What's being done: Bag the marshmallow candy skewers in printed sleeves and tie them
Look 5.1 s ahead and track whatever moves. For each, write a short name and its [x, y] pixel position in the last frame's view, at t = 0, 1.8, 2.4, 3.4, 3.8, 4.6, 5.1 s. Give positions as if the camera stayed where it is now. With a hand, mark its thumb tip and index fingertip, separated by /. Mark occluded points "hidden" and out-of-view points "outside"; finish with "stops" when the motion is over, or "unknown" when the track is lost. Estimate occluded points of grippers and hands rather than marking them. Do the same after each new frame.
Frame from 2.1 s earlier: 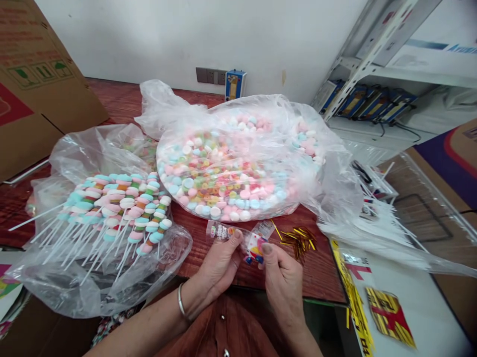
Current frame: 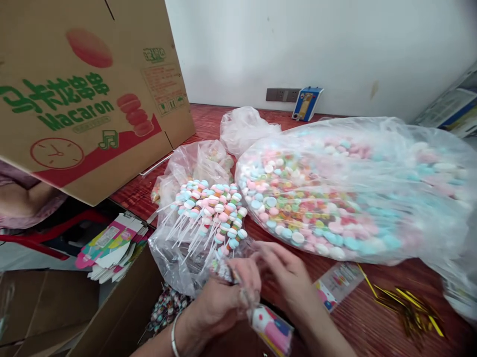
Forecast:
clear printed candy sleeve: [253, 305] [330, 270] [365, 289] [355, 261] [362, 265] [385, 286] [362, 270]
pastel marshmallow skewer: hidden [404, 343] [380, 331] [366, 305] [366, 300] [383, 299] [374, 296]
left hand: [256, 293]/[247, 297] [350, 268]/[331, 263] [374, 279]/[371, 269] [353, 253]/[380, 275] [371, 261]/[379, 277] [402, 276]/[399, 292] [365, 249]/[376, 270]
right hand: [265, 248]/[258, 253] outside outside outside outside [393, 345]/[378, 324] [408, 355]/outside

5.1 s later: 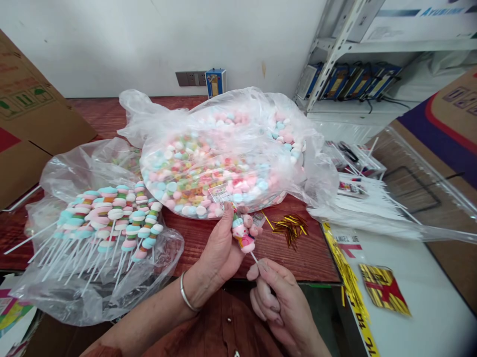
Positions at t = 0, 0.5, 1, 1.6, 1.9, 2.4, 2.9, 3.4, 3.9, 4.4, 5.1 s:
clear printed candy sleeve: [233, 216] [236, 217] [236, 217] [241, 212] [238, 213] [239, 212] [241, 214] [252, 224] [250, 219] [257, 226] [239, 234]
pastel marshmallow skewer: [241, 232] [242, 230] [243, 229] [246, 223] [243, 222] [246, 222] [247, 224] [254, 227] [252, 222] [257, 227] [239, 234]
left hand: [231, 199]/[243, 212] [233, 202]/[246, 215] [235, 200]/[245, 210] [245, 208]/[258, 220] [239, 201]/[247, 210] [242, 203]/[251, 213] [246, 204]/[253, 209] [260, 214]/[268, 229] [272, 233]/[278, 238] [266, 242]/[271, 234] [253, 258]/[259, 258]
right hand: [260, 261]/[251, 277] [255, 262]/[248, 262] [255, 261]/[248, 275] [258, 247]/[254, 269] [257, 251]/[249, 265] [262, 254]/[262, 250] [266, 243]/[261, 262] [265, 249]/[257, 245] [265, 243]/[258, 232] [269, 248]/[264, 255] [250, 256]/[244, 267]

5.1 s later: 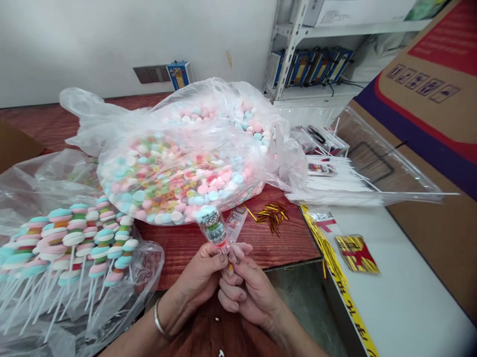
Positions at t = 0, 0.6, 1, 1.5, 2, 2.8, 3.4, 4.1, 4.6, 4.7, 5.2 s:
clear printed candy sleeve: [217, 234] [233, 246] [237, 241] [237, 241] [240, 242] [254, 240] [260, 222] [257, 227] [255, 230] [258, 228] [259, 216]
pastel marshmallow skewer: [217, 234] [234, 246] [237, 241] [237, 241] [240, 242] [254, 240] [260, 222] [257, 227] [255, 230] [258, 228] [259, 216]
single gold twist tie: hidden hidden hidden hidden hidden [271, 208] [257, 217] [242, 227] [244, 229] stops
left hand: [232, 257]/[241, 254] [216, 248]/[221, 248] [216, 243]/[224, 244] [216, 243]/[223, 246] [218, 245]/[224, 247] [230, 241]/[240, 242] [240, 233]/[248, 228] [239, 232]/[245, 230] [241, 235]/[247, 221] [240, 234]/[247, 219] [246, 228]/[245, 231]
right hand: [231, 255]/[227, 267] [278, 220]/[276, 220] [280, 217]/[276, 221] [281, 210]/[278, 214] [277, 208]/[274, 212] [277, 212]/[267, 204] [250, 236]/[243, 224] [280, 221]/[277, 211] [258, 228]/[255, 232] [258, 231]/[255, 238] [251, 233]/[249, 243]

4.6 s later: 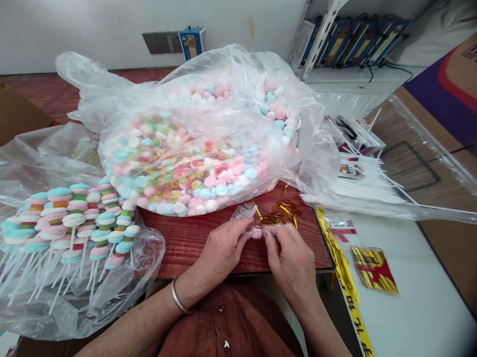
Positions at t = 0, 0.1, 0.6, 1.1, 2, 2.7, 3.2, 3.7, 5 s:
clear printed candy sleeve: [263, 231] [267, 230] [270, 217] [273, 218] [264, 215] [260, 322] hidden hidden hidden
pastel marshmallow skewer: [263, 231] [267, 230] [270, 217] [273, 218] [264, 215] [260, 322] hidden hidden hidden
clear printed candy sleeve: [243, 212] [243, 212] [243, 212] [243, 212] [243, 212] [243, 212] [234, 226] [220, 251] [223, 255]
single gold twist tie: [251, 229] [253, 230] [252, 232] [254, 232] [259, 240] hidden hidden hidden hidden
left hand: [247, 235]/[256, 221] [246, 234]/[255, 219] [254, 229]/[252, 231] [251, 234]/[258, 231] [264, 240]/[272, 238] [251, 292]/[293, 296] unknown
right hand: [268, 231]/[263, 234] [267, 234]/[262, 241] [258, 235]/[255, 245] [259, 233]/[255, 236] [263, 241]/[259, 249] [260, 271]/[262, 283] [227, 243]/[229, 239] [228, 244]/[223, 250] [341, 276]/[339, 277]

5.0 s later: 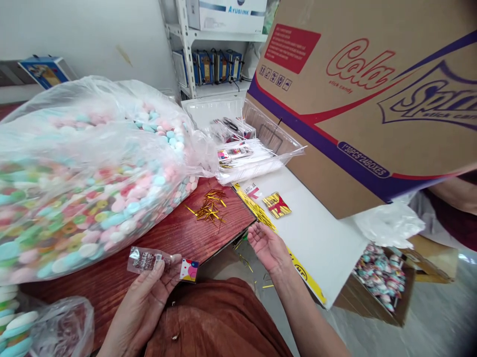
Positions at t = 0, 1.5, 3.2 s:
clear printed candy sleeve: [162, 265] hidden [197, 243]
bundle of gold twist ties: [258, 211] [248, 197] [273, 202]
right hand: [257, 221]/[258, 223] [258, 207]/[250, 206] [447, 333]/[417, 322]

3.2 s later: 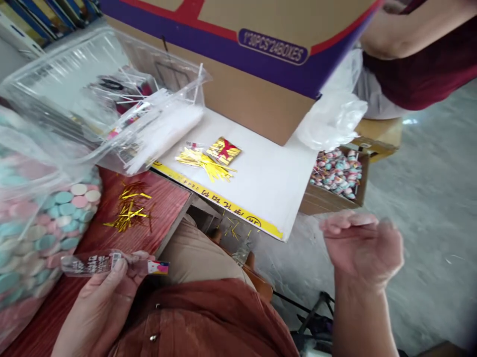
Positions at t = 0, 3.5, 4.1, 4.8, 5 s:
clear printed candy sleeve: [116, 265] [122, 281] [81, 278] [20, 347] outside
left hand: [129, 256]/[129, 259] [119, 278]/[138, 272] [55, 286]/[91, 276] [34, 330]/[59, 322] outside/[23, 355]

